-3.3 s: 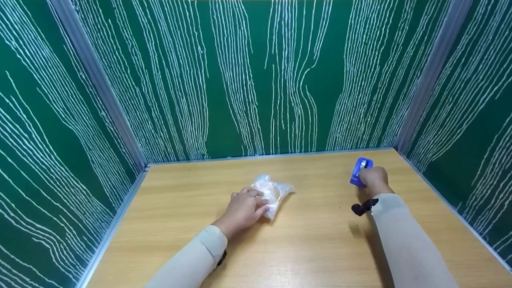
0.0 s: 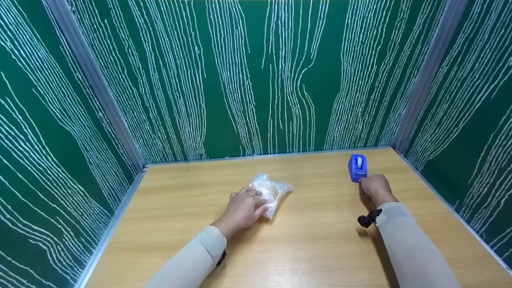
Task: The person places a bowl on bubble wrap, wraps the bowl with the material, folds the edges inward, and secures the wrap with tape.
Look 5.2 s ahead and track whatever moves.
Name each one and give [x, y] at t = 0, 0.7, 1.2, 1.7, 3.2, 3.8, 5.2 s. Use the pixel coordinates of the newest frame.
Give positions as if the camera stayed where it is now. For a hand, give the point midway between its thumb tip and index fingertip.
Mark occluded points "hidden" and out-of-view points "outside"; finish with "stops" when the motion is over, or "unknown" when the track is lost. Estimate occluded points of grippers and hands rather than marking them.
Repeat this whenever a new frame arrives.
strip of clear tape: hidden hidden [361, 184] [360, 184] [270, 186] [263, 192] hidden

